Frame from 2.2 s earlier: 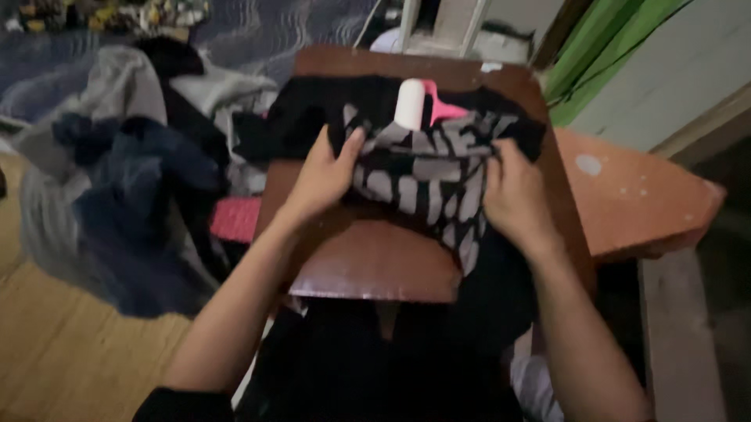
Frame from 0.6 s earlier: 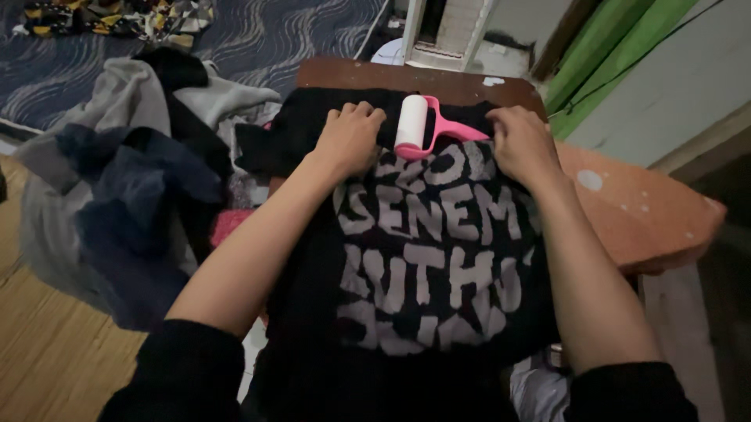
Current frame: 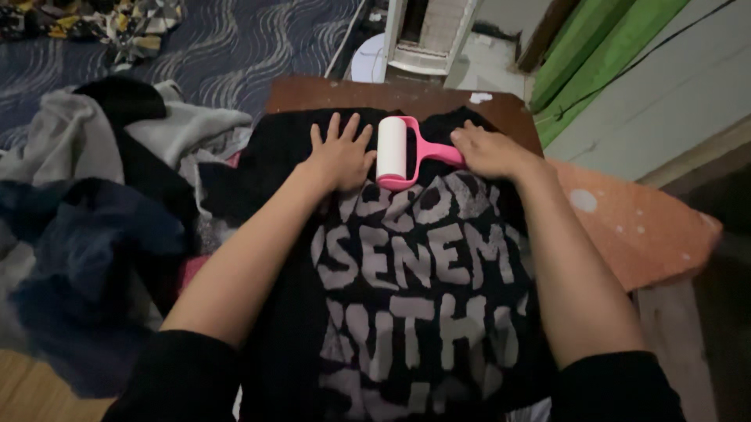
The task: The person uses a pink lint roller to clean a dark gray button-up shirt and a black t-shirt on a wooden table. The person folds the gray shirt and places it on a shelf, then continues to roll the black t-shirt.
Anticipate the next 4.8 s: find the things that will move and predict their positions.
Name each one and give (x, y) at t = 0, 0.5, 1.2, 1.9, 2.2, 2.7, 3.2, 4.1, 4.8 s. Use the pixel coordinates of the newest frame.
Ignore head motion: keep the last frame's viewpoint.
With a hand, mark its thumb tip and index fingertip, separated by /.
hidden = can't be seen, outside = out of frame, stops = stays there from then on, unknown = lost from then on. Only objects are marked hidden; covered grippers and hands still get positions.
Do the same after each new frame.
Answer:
black t-shirt with gray lettering: (411, 275) (408, 276) (409, 265) (414, 245) (411, 241) (391, 251) (397, 258) (381, 255) (371, 263)
pink lint roller: (411, 151) (411, 151) (417, 136) (408, 118) (372, 153) (346, 175) stops
left hand: (373, 157)/(367, 128) (371, 155)/(362, 123) (361, 145)/(345, 109) (345, 134)/(331, 112) (320, 144)/(310, 119) (243, 173)/(213, 184) (283, 267)/(262, 257) (210, 329)/(201, 329) outside
right hand: (459, 138)/(459, 133) (456, 137)/(448, 129) (447, 154)/(447, 132) (439, 142)/(449, 131) (404, 178)/(421, 176) (377, 177)/(397, 173) (294, 191)/(256, 203) (238, 205)/(219, 202) (236, 219)/(173, 203)

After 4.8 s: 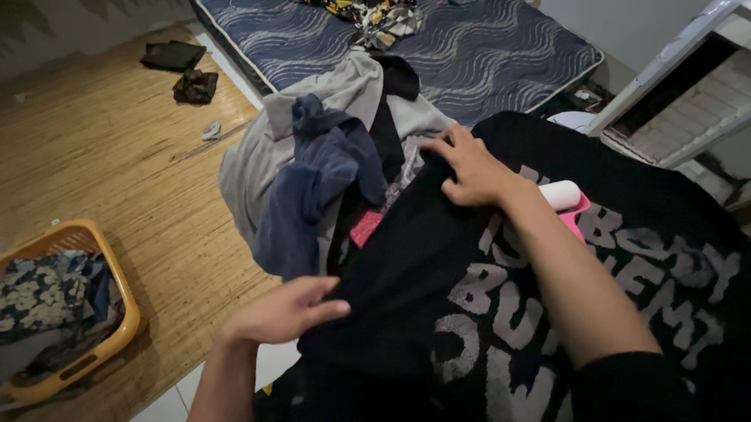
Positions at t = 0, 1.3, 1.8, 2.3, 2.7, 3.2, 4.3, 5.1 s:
black t-shirt with gray lettering: (552, 287) (575, 280) (573, 292) (578, 294) (558, 305) (556, 309) (585, 319) (619, 338)
left hand: (348, 311)/(327, 318) (476, 132)/(480, 121) (482, 119)/(467, 120) (482, 119)/(492, 87) (541, 144)/(554, 119) (546, 182)/(552, 147) outside outside
right hand: (451, 184)/(421, 146) (552, 140)/(552, 110) (559, 138)/(566, 123) (577, 141)/(587, 111) (656, 176)/(657, 164) (613, 234)/(640, 202) outside outside

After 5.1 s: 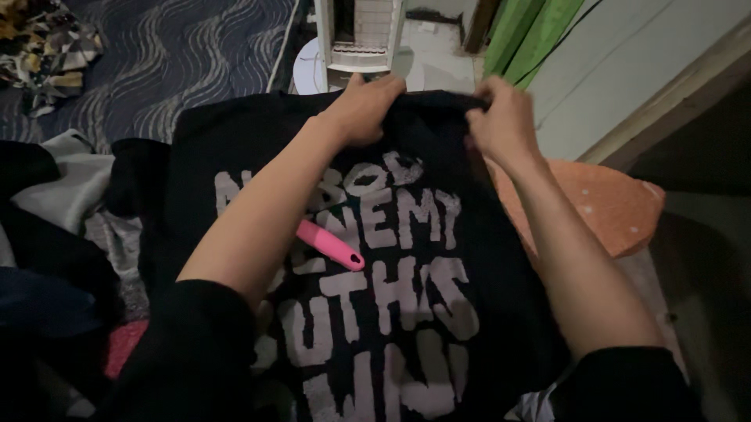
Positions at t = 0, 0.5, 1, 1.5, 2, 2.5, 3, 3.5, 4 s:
black t-shirt with gray lettering: (346, 264) (337, 262) (325, 279) (319, 294) (324, 281) (329, 272) (325, 255) stops
left hand: (382, 125)/(401, 95) (423, 127)/(408, 112) (443, 81)/(442, 92) (417, 63)/(407, 55) (377, 104)/(375, 90) (385, 111)/(389, 82) (410, 138)/(398, 94) (452, 239)/(440, 188) (474, 258)/(452, 204)
right hand: (472, 112)/(475, 99) (466, 137)/(483, 137) (472, 141)/(477, 143) (508, 123)/(519, 115) (460, 146)/(461, 141) (454, 126)/(473, 100) (432, 193)/(458, 149) (458, 271)/(469, 229) (491, 270)/(490, 227)

